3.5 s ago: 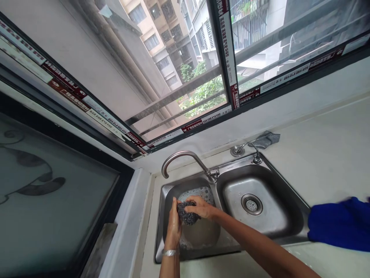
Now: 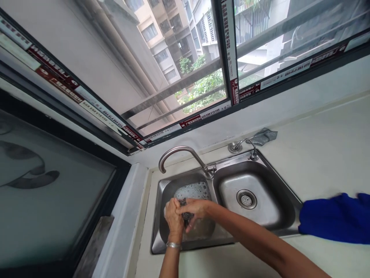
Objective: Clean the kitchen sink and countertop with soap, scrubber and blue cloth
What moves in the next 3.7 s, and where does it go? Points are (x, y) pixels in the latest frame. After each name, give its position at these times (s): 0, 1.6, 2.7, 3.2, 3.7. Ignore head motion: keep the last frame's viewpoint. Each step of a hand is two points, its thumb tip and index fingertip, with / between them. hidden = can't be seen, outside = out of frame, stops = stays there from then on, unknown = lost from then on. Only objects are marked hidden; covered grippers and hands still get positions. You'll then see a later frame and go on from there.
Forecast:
steel wool scrubber: (185, 212) (176, 194) (203, 194) (178, 219) (175, 221)
left hand: (177, 201)/(180, 208) (178, 230)/(178, 234) (182, 220)/(179, 219) unknown

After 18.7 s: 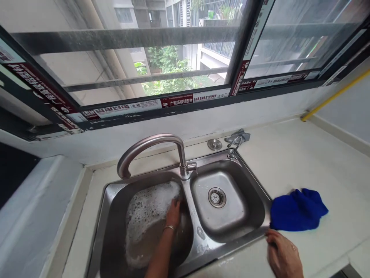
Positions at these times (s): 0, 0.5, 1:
steel wool scrubber: hidden (169, 214) (173, 228)
right hand: (271, 244)/(266, 241) (265, 239)/(261, 237) (176, 217)/(175, 211)

